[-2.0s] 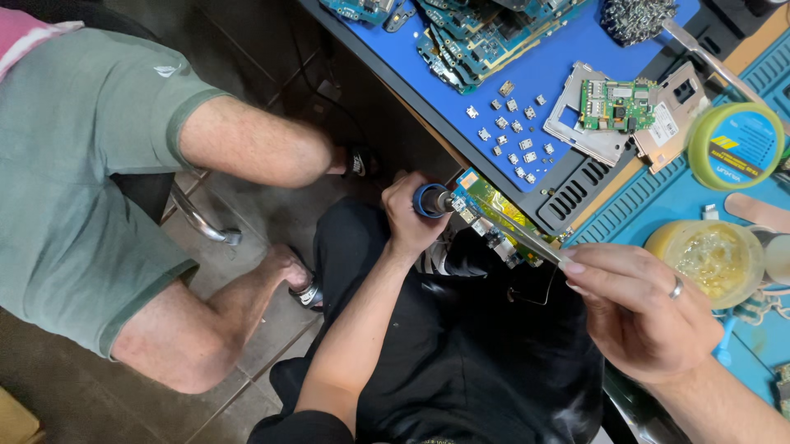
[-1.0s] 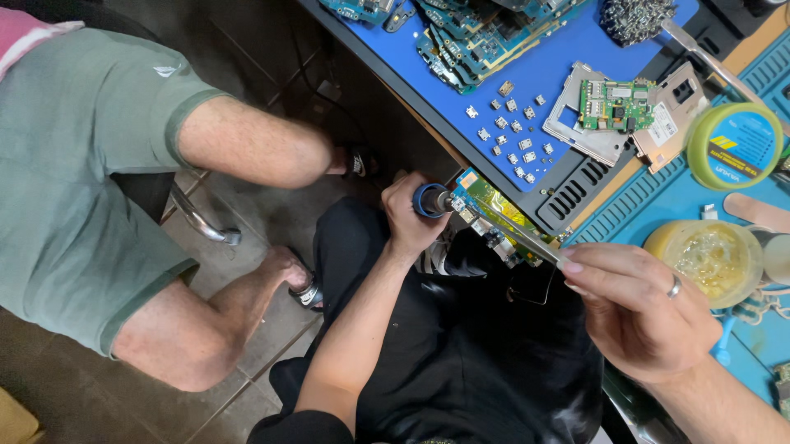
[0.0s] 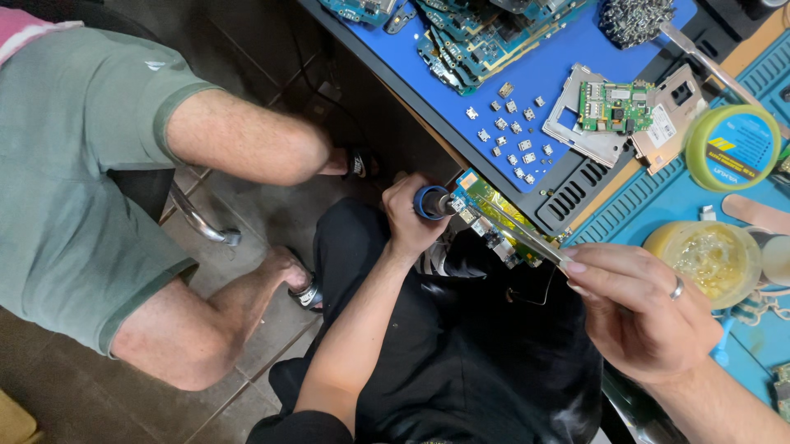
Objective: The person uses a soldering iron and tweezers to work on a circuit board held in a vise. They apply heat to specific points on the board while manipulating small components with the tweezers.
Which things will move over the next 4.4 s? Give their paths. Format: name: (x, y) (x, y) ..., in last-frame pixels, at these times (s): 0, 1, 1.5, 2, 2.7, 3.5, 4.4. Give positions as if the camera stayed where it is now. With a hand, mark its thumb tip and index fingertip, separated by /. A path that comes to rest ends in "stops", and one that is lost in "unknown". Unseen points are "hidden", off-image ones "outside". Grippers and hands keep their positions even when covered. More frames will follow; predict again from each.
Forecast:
metal tweezers: (531, 241) (532, 241) (535, 241) (544, 254) (543, 256) (594, 240) (552, 276)
left hand: (451, 198)/(440, 196) (452, 194)/(437, 194) (452, 194)/(437, 197) (450, 197)/(438, 197) (448, 197)/(441, 194) (460, 184)/(438, 195) (465, 186)/(442, 190)
right hand: (582, 274)/(577, 270) (579, 273)/(577, 272) (585, 280)/(584, 274) (600, 288)/(588, 283) (590, 295)/(589, 288) (642, 275)/(660, 213) (555, 277)/(571, 288)

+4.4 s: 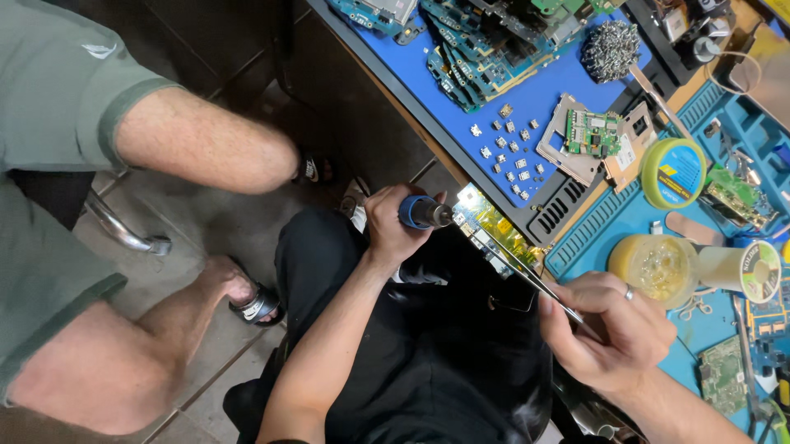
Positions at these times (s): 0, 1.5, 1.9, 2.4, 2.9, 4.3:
metal tweezers: (543, 289) (542, 268) stops
right hand: (548, 290)/(560, 299) (551, 272)/(562, 287) (551, 271)/(559, 283) stops

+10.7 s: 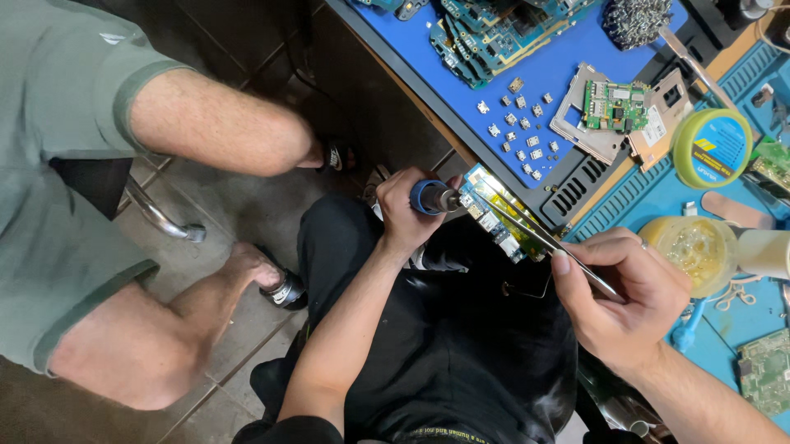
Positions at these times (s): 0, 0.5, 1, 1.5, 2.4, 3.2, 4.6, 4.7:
metal tweezers: (554, 247) (555, 246) (554, 246) (555, 246) (554, 246) (539, 261) (534, 264) (533, 264)
right hand: (561, 251)/(569, 260) (561, 250)/(569, 259) (561, 250)/(570, 259) (561, 249)/(569, 259) (561, 251)/(569, 260) (545, 263)/(562, 279) (537, 268)/(554, 277) (537, 270)/(553, 278)

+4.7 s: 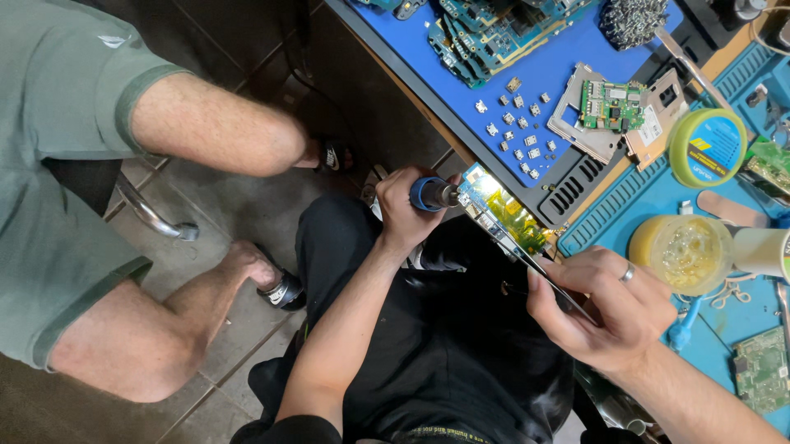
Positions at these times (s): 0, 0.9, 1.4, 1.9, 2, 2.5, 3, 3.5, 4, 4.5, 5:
metal tweezers: (531, 263) (535, 265) (543, 278) (565, 237) (568, 237) (569, 233) (525, 249) stops
right hand: (535, 268)/(550, 276) (540, 269)/(556, 276) (549, 288)/(562, 277) (582, 262)/(614, 275) (594, 261)/(626, 261) (584, 253)/(586, 238) (535, 255)/(543, 252) stops

